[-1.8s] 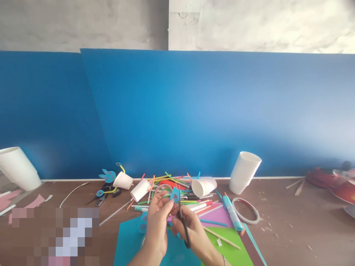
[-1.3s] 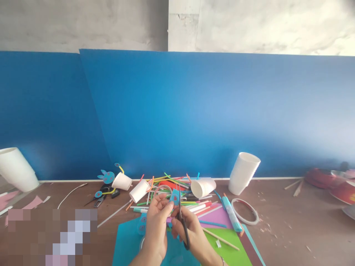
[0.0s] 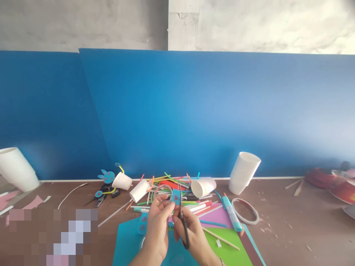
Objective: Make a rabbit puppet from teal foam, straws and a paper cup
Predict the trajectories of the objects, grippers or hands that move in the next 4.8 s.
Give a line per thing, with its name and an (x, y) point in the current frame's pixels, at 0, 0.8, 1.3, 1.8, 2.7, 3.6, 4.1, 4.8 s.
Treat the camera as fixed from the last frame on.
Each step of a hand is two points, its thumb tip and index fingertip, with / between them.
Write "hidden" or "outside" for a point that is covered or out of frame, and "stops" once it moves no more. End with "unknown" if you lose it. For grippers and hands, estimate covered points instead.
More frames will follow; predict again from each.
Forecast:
small rounded teal foam cutout: (176, 197) (175, 197) (174, 198) (173, 197) (172, 198) (172, 197) (171, 198) (168, 201)
left hand: (175, 202)/(166, 198) (173, 199)/(166, 193) (180, 201)/(179, 207) (181, 200)/(179, 203) (180, 199)/(179, 201) (177, 199)/(175, 196) (179, 201)/(181, 201) (174, 205)/(177, 202)
right hand: (172, 214)/(176, 223) (173, 214)/(177, 225) (171, 217)/(174, 224) (172, 216)/(177, 226) (171, 218)/(176, 225) (171, 218)/(176, 225) (171, 218)/(176, 226) (168, 225)/(175, 230)

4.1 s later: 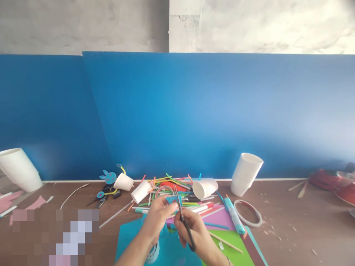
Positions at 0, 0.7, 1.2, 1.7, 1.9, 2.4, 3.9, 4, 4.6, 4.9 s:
black-handled scissors: (183, 218) (181, 221) (182, 220) (181, 220) (181, 220) (182, 219) (193, 208) (193, 209) (185, 219) (185, 219)
small rounded teal foam cutout: (172, 199) (170, 202) (173, 201) (171, 202) (171, 201) (172, 199) (181, 206) (180, 203) (178, 198) (178, 198)
left hand: (181, 202)/(182, 203) (176, 206)/(179, 204) (179, 205)/(183, 203) (174, 207)/(179, 202) (174, 205)/(177, 203) (177, 201)/(176, 207) (185, 210)/(180, 210) (183, 205)/(179, 209) (181, 202)/(179, 210) (181, 202)/(179, 211)
right hand: (173, 219)/(178, 227) (169, 227)/(177, 231) (171, 223)/(175, 227) (169, 225)/(176, 229) (170, 224)/(176, 229) (172, 222)/(177, 227) (183, 206)/(186, 213) (182, 207)/(184, 213) (174, 219)/(175, 219) (174, 219)/(175, 219)

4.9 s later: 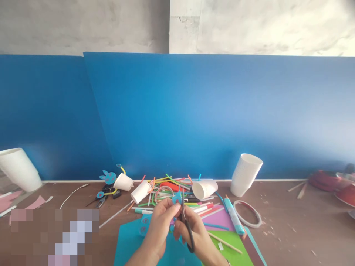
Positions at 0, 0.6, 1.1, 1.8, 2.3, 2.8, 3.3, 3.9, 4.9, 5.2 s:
right hand: (174, 219)/(175, 220) (174, 217)/(177, 222) (175, 217)/(179, 225) (175, 218)/(178, 224) (174, 220)/(177, 224) (174, 219)/(179, 226) (173, 221)/(178, 227) (173, 220)/(176, 225) stops

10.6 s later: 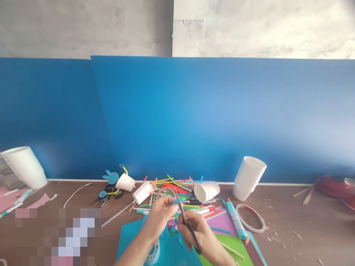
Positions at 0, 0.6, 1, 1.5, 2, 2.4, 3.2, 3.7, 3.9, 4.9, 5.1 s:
black-handled scissors: (185, 221) (185, 223) (185, 225) (184, 231) (187, 229) (190, 230) (194, 209) (195, 210) (193, 213) (188, 223) (187, 223)
small rounded teal foam cutout: (175, 203) (173, 206) (172, 208) (171, 214) (171, 223) (173, 256) stops
teal foam strip with drawn shapes: hidden hidden hidden hidden hidden (150, 219) (160, 225) (159, 225) (159, 219) (169, 206) (170, 209)
left hand: (180, 204)/(182, 207) (178, 208)/(178, 209) (178, 212)/(179, 212) (173, 219)/(175, 216) (172, 230)/(176, 228) outside/(175, 255) (155, 209)/(163, 210) (147, 223)/(159, 213) (153, 215)/(155, 212) (172, 200)/(170, 201) (174, 203)/(172, 204)
right hand: (175, 225)/(180, 228) (175, 227)/(180, 231) (175, 231)/(179, 233) (176, 242)/(180, 239) (183, 239)/(182, 238) (188, 236)/(185, 234) (198, 219)/(192, 208) (198, 216)/(192, 208) (189, 217)/(187, 212) (179, 230)/(180, 231) (179, 229)/(180, 231)

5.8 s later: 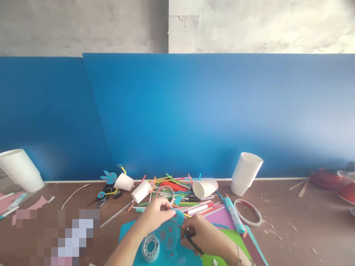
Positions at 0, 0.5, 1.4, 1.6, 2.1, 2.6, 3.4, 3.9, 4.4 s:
black-handled scissors: (187, 233) (188, 222) (184, 216) stops
small rectangular teal foam piece: (177, 217) (167, 189) (177, 196) stops
left hand: (175, 210)/(172, 211) (164, 187)/(163, 190) (178, 199)/(176, 208) (178, 200)/(177, 209) (177, 199)/(176, 207) (177, 200)/(176, 209) (177, 199)/(177, 208) (177, 199)/(176, 208) (175, 197)/(175, 202)
right hand: (188, 242)/(187, 247) (183, 229)/(181, 226) (173, 216)/(174, 220) (173, 215)/(175, 221) (174, 215)/(177, 222) (174, 217)/(177, 222) (174, 217)/(176, 223) (175, 215)/(177, 223) (175, 214)/(178, 225)

